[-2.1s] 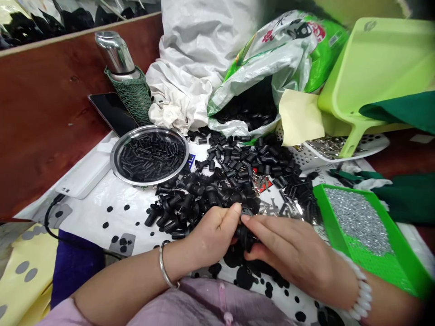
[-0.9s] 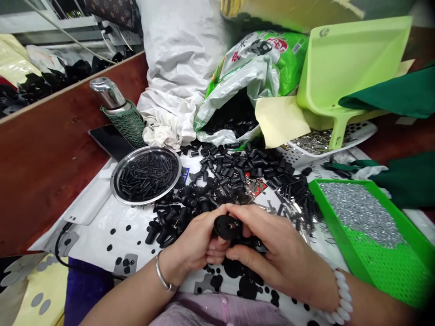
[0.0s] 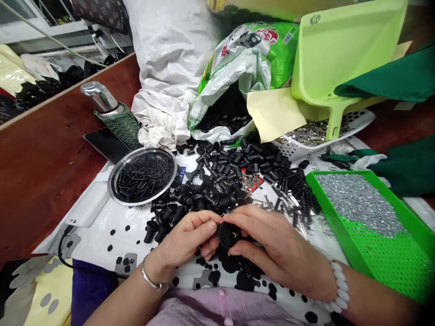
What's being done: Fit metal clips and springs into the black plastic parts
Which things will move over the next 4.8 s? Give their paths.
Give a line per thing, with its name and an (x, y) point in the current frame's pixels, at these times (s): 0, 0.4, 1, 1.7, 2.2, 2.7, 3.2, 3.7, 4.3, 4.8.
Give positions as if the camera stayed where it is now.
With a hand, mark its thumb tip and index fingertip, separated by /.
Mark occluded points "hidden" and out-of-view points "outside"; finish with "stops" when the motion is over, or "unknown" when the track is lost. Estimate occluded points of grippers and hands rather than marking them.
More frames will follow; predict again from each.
round black plastic knob: (228, 235) (228, 241) (221, 233) (223, 234) (225, 223) (221, 253) (217, 227) (217, 211) (211, 210) (179, 194)
left hand: (217, 223)/(226, 229) (220, 220)/(220, 241) (216, 219)/(217, 242) (215, 222)/(223, 234) (211, 207)/(222, 233) (222, 281)/(226, 227) (208, 229)/(218, 210) (212, 220)/(218, 198) (206, 219)/(210, 199) (183, 209)/(185, 190)
right hand: (234, 243)/(222, 222) (240, 244)/(221, 228) (235, 253)/(226, 207) (227, 243)/(215, 213) (222, 230)/(216, 216) (234, 247)/(217, 234) (227, 235)/(220, 221) (225, 221)/(219, 209) (214, 211)/(209, 215) (274, 185)/(270, 187)

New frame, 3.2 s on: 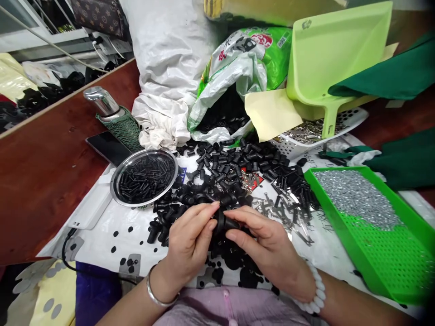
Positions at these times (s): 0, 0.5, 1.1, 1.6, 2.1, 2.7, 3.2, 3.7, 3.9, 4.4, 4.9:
round black plastic knob: (220, 224) (219, 208) (213, 208) (181, 193) (182, 188) hidden hidden hidden hidden hidden hidden
left hand: (210, 226)/(220, 206) (214, 218)/(219, 196) (208, 217)/(212, 196) (185, 207)/(187, 189) (187, 199)/(191, 185) (186, 188)/(192, 177) (192, 190)/(199, 178) (204, 192)/(210, 181) (205, 195)/(210, 184) (236, 228)/(248, 216) (247, 241)/(258, 231)
right hand: (229, 231)/(222, 218) (226, 218)/(220, 206) (216, 208)/(211, 212) (273, 182)/(269, 184) (263, 182)/(260, 184) (246, 166)/(246, 162) unknown

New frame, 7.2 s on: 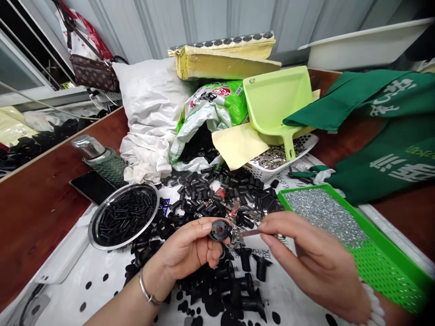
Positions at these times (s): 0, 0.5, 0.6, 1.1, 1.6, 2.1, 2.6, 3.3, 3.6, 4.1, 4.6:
round black plastic cap: (220, 230) (213, 252) (211, 250) (220, 241) (221, 252) (220, 257) (215, 256) (216, 263) (220, 256) (245, 247) (245, 245)
thin metal clip: (249, 233) (224, 254) (222, 252) (223, 241) (221, 249) (224, 257) (218, 253) (221, 262) (228, 252) (236, 239) (235, 238)
left hand: (213, 225)/(228, 222) (210, 239)/(218, 258) (208, 236)/(217, 259) (220, 240)/(225, 241) (217, 256)/(223, 272) (216, 261)/(228, 272) (211, 257)/(225, 255) (206, 260)/(220, 257) (213, 258)/(222, 249) (185, 181)/(183, 177) (186, 178)/(186, 176)
right hand: (268, 235)/(262, 232) (245, 262)/(230, 262) (243, 265)/(228, 264) (235, 247)/(224, 250) (233, 266)/(213, 240) (217, 275)/(215, 250) (201, 280)/(218, 257) (224, 266)/(216, 261) (229, 260)/(224, 254) (255, 251)/(250, 245) (256, 250)/(251, 242)

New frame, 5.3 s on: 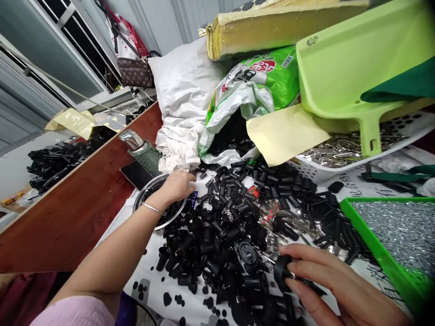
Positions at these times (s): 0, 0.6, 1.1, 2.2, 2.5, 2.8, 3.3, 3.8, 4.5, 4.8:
round black plastic cap: (282, 273) (280, 269) (281, 268) (240, 285) (236, 283) (231, 280) (220, 277) (218, 277) (212, 284) (211, 284)
black plastic sleeve: hidden (198, 181) (225, 195) (232, 272) (230, 269) (223, 273) (214, 271) (211, 275) (207, 281) (205, 279)
left hand: (195, 188)/(196, 183) (204, 183)/(201, 181) (227, 197)/(232, 200) (233, 245)/(231, 289) (228, 241)/(225, 285) (224, 247)/(213, 286) (213, 245)/(208, 281) (208, 247)/(208, 281) (209, 254)/(202, 291) (205, 263)/(206, 288)
right hand: (297, 282)/(291, 270) (294, 278)/(288, 267) (299, 278)/(292, 268) (259, 299)/(244, 287) (250, 302)/(233, 275) (246, 295)/(225, 272) (233, 288)/(208, 261) (227, 288)/(208, 256) (223, 303)/(197, 264) (205, 303)/(200, 262)

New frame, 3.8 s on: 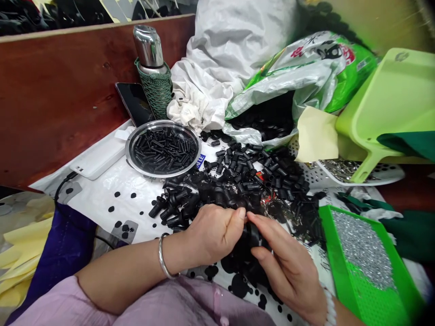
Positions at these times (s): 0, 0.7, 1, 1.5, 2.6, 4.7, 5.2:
left hand: (241, 211)/(232, 239) (245, 217)/(228, 246) (244, 224)/(234, 245) (242, 208)/(226, 237) (197, 154)/(193, 159) (221, 136)/(217, 132) (229, 140)/(227, 134)
right hand: (257, 248)/(249, 219) (258, 260)/(257, 226) (253, 260)/(245, 222) (254, 252)/(248, 220) (294, 217)/(295, 187) unknown

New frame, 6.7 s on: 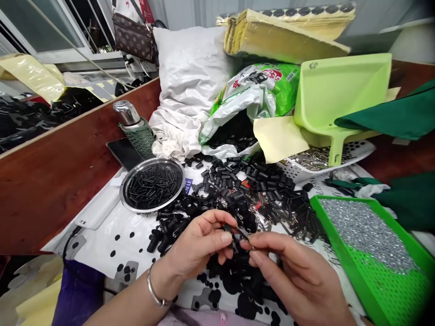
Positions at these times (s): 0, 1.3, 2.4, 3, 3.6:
thin metal clip: (243, 236) (237, 254) (241, 251) hidden hidden
round black plastic cap: (229, 232) (228, 246) (238, 257) (242, 254) (243, 259)
left hand: (232, 234)/(234, 224) (222, 239)/(238, 235) (236, 251)/(240, 245) (235, 259)/(246, 263) (234, 263)/(239, 265)
right hand: (257, 253)/(253, 245) (255, 266)/(241, 260) (253, 258)/(245, 256) (248, 265)/(237, 239) (246, 269)/(233, 244)

